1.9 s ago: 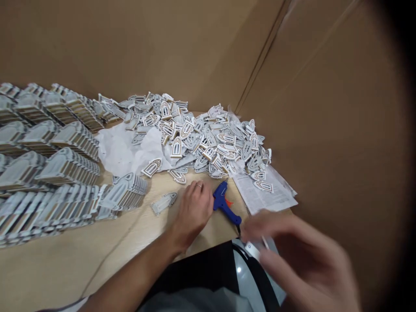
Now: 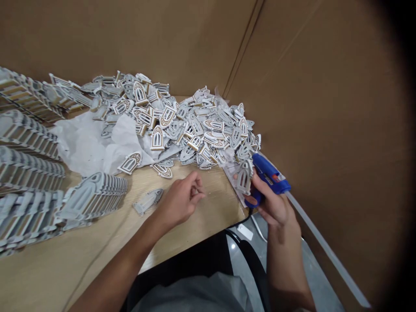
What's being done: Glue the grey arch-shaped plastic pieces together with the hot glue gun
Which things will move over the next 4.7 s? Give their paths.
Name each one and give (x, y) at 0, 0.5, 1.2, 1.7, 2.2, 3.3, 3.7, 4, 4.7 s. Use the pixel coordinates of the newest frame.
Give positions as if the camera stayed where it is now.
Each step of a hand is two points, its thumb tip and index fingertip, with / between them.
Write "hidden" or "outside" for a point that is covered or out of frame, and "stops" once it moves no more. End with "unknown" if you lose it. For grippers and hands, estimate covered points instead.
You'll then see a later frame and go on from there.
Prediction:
blue hot glue gun: (268, 175) (220, 165) (212, 175) (215, 171) (216, 170) (215, 176) (214, 192) (213, 187) (213, 184)
grey arch-shaped plastic piece: (244, 179) (197, 169) (192, 171) (193, 166) (193, 166) (185, 164) stops
left hand: (204, 195)/(200, 188) (198, 178)/(195, 178) (196, 174)/(196, 170) (198, 178)/(192, 161) (197, 178)/(192, 159) (193, 171)/(184, 164) (193, 170)/(180, 164) (196, 176)/(180, 164) (193, 176)/(181, 168)
right hand: (250, 174)/(252, 179) (201, 167)/(202, 170) (200, 176)/(202, 181) (198, 171)/(200, 172) (198, 169)/(200, 171) (197, 176)/(197, 170) (203, 206)/(205, 199) (201, 199)/(204, 196) (198, 192)/(208, 196)

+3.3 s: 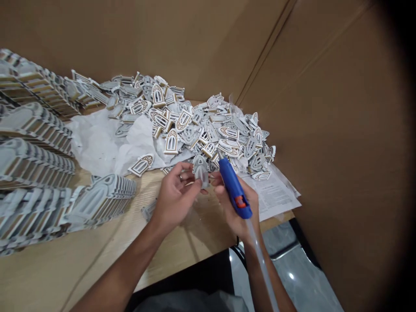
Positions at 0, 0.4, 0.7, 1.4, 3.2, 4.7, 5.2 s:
blue hot glue gun: (234, 188) (234, 207) (232, 200) (232, 197) (275, 195) (244, 200) (244, 201)
grey arch-shaped plastic piece: (201, 172) (199, 169) (200, 169) (200, 171) (200, 172) (203, 189) (201, 185)
left hand: (210, 180)/(199, 171) (210, 179)/(195, 171) (212, 185)/(196, 170) (209, 185)/(197, 175) (206, 179)/(198, 172) (208, 184)/(203, 191) (206, 185)/(201, 192)
right hand: (215, 186)/(213, 179) (223, 222)/(219, 211) (221, 214)/(219, 208) (215, 204)/(222, 208) (272, 201)/(246, 191) (236, 211)/(232, 216) (233, 213)/(235, 220)

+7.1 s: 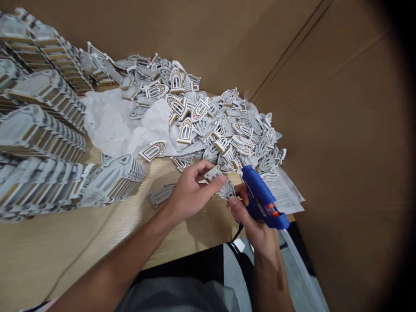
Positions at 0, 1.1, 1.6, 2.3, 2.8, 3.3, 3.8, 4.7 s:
blue hot glue gun: hidden (272, 201) (277, 206) (291, 205) (288, 208) (281, 208) (283, 208) (280, 218)
grey arch-shaped plastic piece: (220, 183) (226, 201) (231, 201) (241, 198) (240, 201) (236, 204) (236, 203) (233, 186)
left hand: (231, 179)/(220, 178) (218, 159)/(219, 174) (219, 161)/(220, 174) (217, 157)/(200, 192) (238, 196)/(238, 194) (231, 187)/(230, 196) (234, 195)/(231, 198) (240, 184)/(231, 187)

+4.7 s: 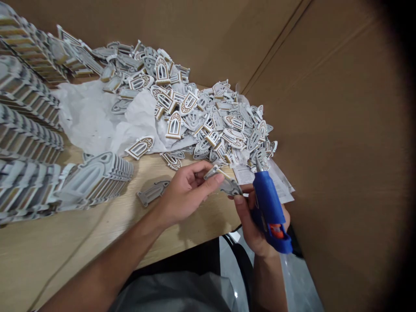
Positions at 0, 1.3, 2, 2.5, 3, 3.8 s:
blue hot glue gun: (270, 210) (271, 211) (238, 215) (221, 218) (242, 209) (258, 203)
grey arch-shaped plastic piece: (224, 181) (229, 174) (220, 176) (210, 170) (217, 174) (222, 172)
left hand: (231, 179)/(222, 182) (222, 179)/(211, 173) (214, 171)/(213, 171) (210, 172)/(208, 172) (211, 170)/(209, 173) (197, 153)/(190, 160)
right hand: (236, 195)/(240, 203) (238, 193)/(246, 208) (228, 202)/(223, 197) (220, 201)/(212, 210) (225, 195)/(226, 200) (228, 190)/(231, 194)

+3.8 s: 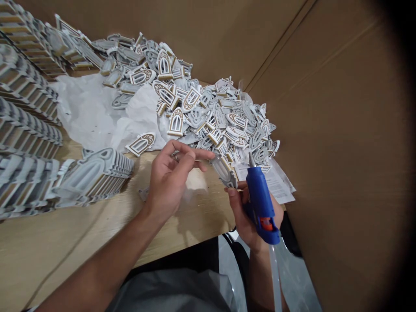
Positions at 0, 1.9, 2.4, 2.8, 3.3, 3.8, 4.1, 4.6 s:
blue hot glue gun: (261, 203) (229, 190) (207, 182) (200, 177) (190, 171) (183, 172) (189, 175) (194, 187)
grey arch-shaped plastic piece: (225, 171) (190, 190) (173, 193) (168, 190) (163, 190) (157, 191) (161, 194) (166, 197)
grey arch-shaped plastic piece: (144, 193) (144, 193) (144, 193) (144, 193) (149, 199) (153, 196) (158, 198) (164, 199)
right hand: (231, 189)/(233, 193) (203, 195)/(215, 196) (181, 192)/(194, 189) (178, 189)/(190, 184) (175, 184)/(182, 179) (170, 184)/(177, 180) (175, 186)/(182, 184) (178, 206)/(181, 190)

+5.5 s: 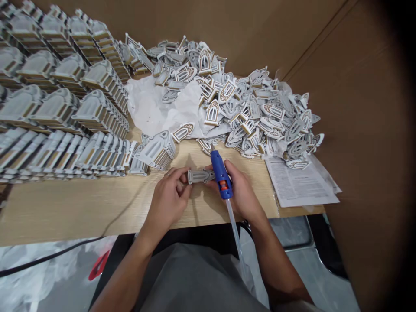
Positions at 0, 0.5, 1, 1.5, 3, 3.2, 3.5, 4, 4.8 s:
blue hot glue gun: (221, 174) (217, 173) (234, 171) (248, 177) (289, 180) (285, 179) (280, 178) (277, 176) (275, 177)
white and gold arch-shaped piece: (183, 132) (183, 132) (183, 132) (183, 132) hidden hidden (221, 133) hidden hidden
crumpled white paper sheet: (162, 107) (162, 107) (162, 107) (162, 107) (169, 106) (177, 104) (208, 96) (185, 106) (189, 99)
left hand: (188, 186)/(192, 171) (189, 186)/(191, 170) (190, 185)/(190, 172) (189, 186)/(189, 174) (195, 141)/(194, 121) (203, 134)/(202, 120) (219, 142)/(220, 128) (206, 150)/(197, 137) (210, 135)/(210, 128)
right hand: (208, 182)/(212, 176) (212, 185)/(210, 175) (224, 181)/(225, 172) (238, 186)/(244, 183) (268, 174)/(263, 176) unknown

